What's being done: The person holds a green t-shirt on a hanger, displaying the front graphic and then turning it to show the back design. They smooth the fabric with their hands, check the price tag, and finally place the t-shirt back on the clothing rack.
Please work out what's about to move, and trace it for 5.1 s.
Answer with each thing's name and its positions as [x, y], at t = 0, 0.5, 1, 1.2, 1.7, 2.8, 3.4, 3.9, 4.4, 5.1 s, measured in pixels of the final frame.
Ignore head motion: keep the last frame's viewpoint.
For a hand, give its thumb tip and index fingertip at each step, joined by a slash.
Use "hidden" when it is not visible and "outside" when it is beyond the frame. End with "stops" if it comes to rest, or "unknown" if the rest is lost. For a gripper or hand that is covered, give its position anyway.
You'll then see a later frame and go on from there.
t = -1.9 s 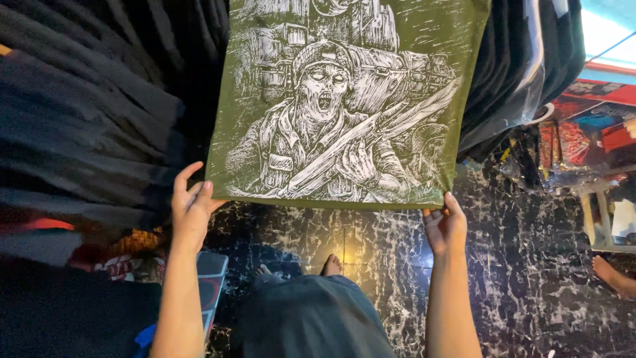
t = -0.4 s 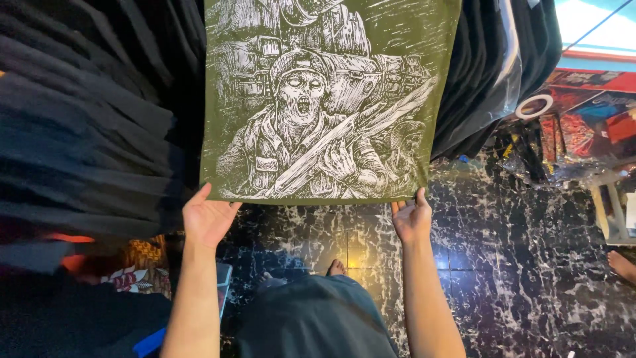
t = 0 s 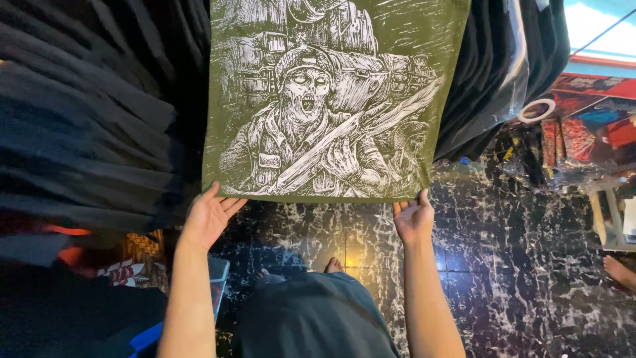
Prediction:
green graphic t-shirt on hanger: [332, 66] [334, 63] [333, 65] [332, 64] [332, 65] [330, 63] [335, 20] outside outside outside
left hand: [217, 181]/[231, 178] [236, 185]/[237, 179] [225, 181]/[228, 183] [223, 182]/[226, 186] [212, 180]/[220, 176] [218, 188]/[199, 170] [209, 199]/[225, 177] [190, 131]/[195, 127] outside outside
right hand: [425, 187]/[414, 185] [425, 187]/[415, 186] [426, 187]/[416, 186] [426, 188]/[416, 187] [427, 186]/[419, 188] [424, 191]/[423, 188] [441, 208]/[428, 186] [484, 134]/[478, 126] outside outside

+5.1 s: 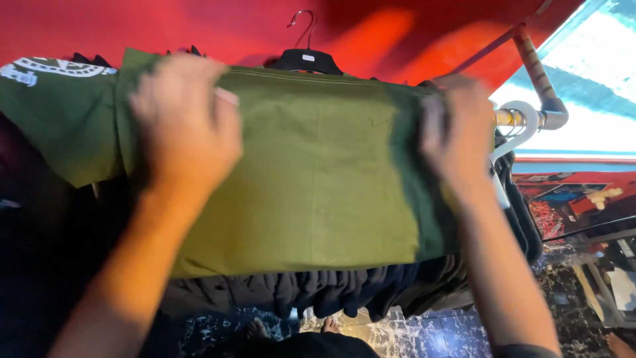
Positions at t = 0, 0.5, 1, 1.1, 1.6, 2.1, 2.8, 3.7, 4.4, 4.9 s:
green graphic t-shirt on hanger: [308, 164] [308, 162] [306, 161] [305, 162] [306, 161] [314, 161] [318, 167] [298, 168] [267, 178] [269, 177]
left hand: [227, 100]/[221, 68] [305, 121]/[301, 89] [304, 121]/[300, 89] [305, 121]/[301, 89] [302, 126]/[300, 91] [335, 156]/[338, 118] [415, 214]/[414, 174] [311, 222]/[310, 202] [161, 242]/[135, 202] [146, 254]/[107, 216]
right hand: [434, 99]/[434, 84] [378, 116]/[384, 122] [373, 121]/[383, 116] [380, 118]/[386, 120] [422, 241]/[422, 251] [387, 328]/[388, 328] [447, 160]/[450, 155] [370, 194]/[381, 210] [189, 265]/[175, 231] [292, 267]/[290, 239]

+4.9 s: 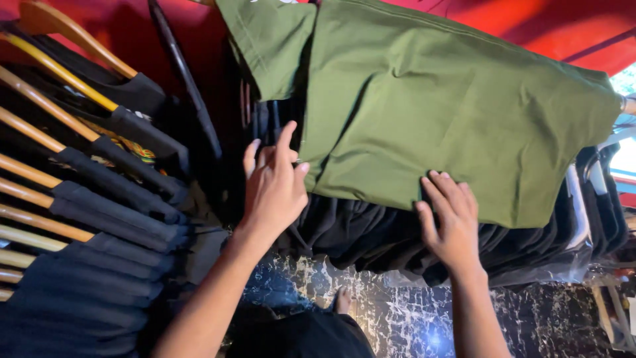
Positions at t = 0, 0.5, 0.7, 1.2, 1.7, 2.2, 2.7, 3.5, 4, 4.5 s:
green graphic t-shirt on hanger: [437, 114] [443, 118] [441, 117] [501, 198] [408, 201] [427, 211] [431, 180] [434, 184] [437, 181] [445, 184]
left hand: [306, 168]/[292, 125] [365, 27]/outside [337, 17]/[321, 1] [305, 229]/[287, 199] [282, 348]/[294, 340] [386, 276]/[398, 262] [393, 224]/[392, 197] [377, 214]/[362, 189] [379, 225]/[364, 202] [376, 224]/[361, 202]
right hand: [418, 204]/[424, 179] [601, 89]/[635, 81] [602, 83]/[603, 84] outside outside/[463, 351] [429, 277]/[440, 258] [442, 213]/[445, 183] [515, 188]/[526, 159] [581, 94]/[571, 94] [545, 98]/[537, 120]

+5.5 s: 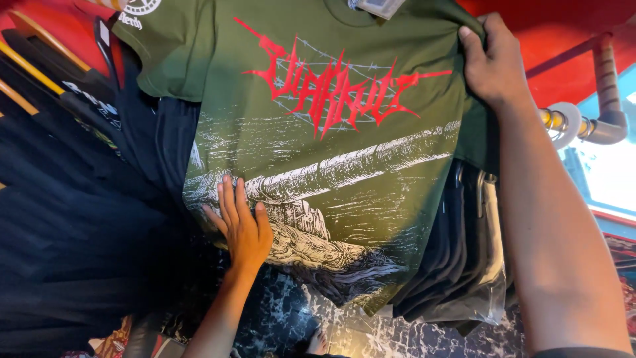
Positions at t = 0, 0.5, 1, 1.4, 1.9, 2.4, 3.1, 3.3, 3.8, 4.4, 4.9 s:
green graphic t-shirt on hanger: [323, 154] [321, 154] [327, 155] [319, 154] [326, 144] [323, 145] [323, 139] [324, 139] [322, 135] [314, 137] [311, 140]
left hand: [257, 206]/[241, 182] [257, 206]/[240, 181] [257, 213]/[243, 183] [234, 207]/[236, 188] [254, 179]/[227, 134] [254, 178]/[229, 133] [259, 176]/[232, 133] [260, 178]/[232, 134] [340, 182]/[342, 156] [388, 201]/[388, 163] [388, 203]/[384, 163]
right hand: [465, 29]/[473, 37] [468, 26]/[479, 37] [474, 26]/[484, 36] [475, 31]/[489, 41] [483, 50]/[499, 65] [490, 50]/[503, 68] [483, 49]/[495, 65] [475, 49]/[489, 61] [463, 43]/[476, 57] [462, 34]/[474, 48] [466, 33]/[478, 48]

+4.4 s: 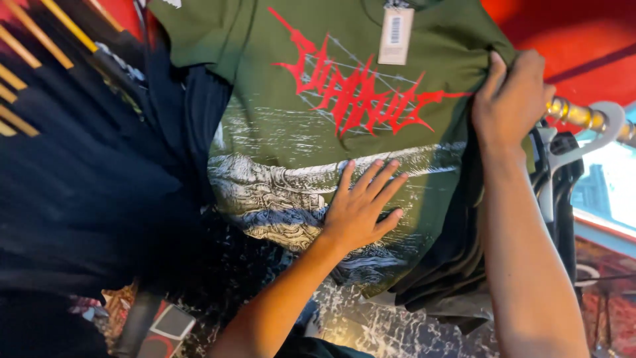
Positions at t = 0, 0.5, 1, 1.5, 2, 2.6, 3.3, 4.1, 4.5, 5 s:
green graphic t-shirt on hanger: [338, 139] [335, 142] [338, 144] [338, 143] [339, 145] [339, 149] [325, 158] [345, 152] [352, 147] [339, 124]
left hand: [402, 210]/[406, 173] [400, 212]/[403, 174] [402, 212]/[406, 175] [401, 212]/[406, 176] [383, 235]/[395, 200] [330, 262]/[347, 248] [241, 248]/[262, 241] [249, 201]/[267, 196] [256, 80]/[272, 78] outside
right hand: [499, 56]/[509, 72] [504, 56]/[513, 72] [503, 58]/[514, 72] [504, 61]/[512, 73] [504, 57]/[518, 60] [525, 78]/[534, 87] [513, 134]/[516, 142] [551, 89]/[564, 99] [517, 51]/[526, 64] [509, 47]/[522, 56]

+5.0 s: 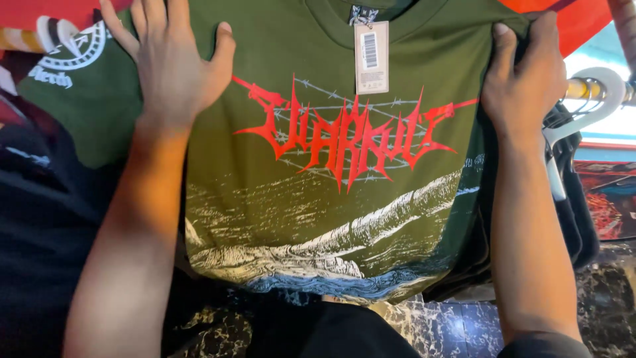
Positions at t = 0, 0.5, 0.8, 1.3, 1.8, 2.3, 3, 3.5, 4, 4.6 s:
green graphic t-shirt on hanger: [333, 169] [332, 170] [328, 171] [345, 178] [334, 177] [338, 177] [337, 176] [325, 176] [343, 186] [341, 203]
left hand: [224, 31]/outside [217, 4]/outside [217, 9]/outside unknown
right hand: [507, 28]/[524, 36] [504, 38]/[522, 48] [531, 39]/[521, 50] [538, 46]/[540, 68] [527, 42]/[525, 64] [527, 31]/[526, 37] [515, 40]/[514, 35] [355, 209]/[363, 170] [375, 235]/[383, 203] [378, 258]/[383, 229]

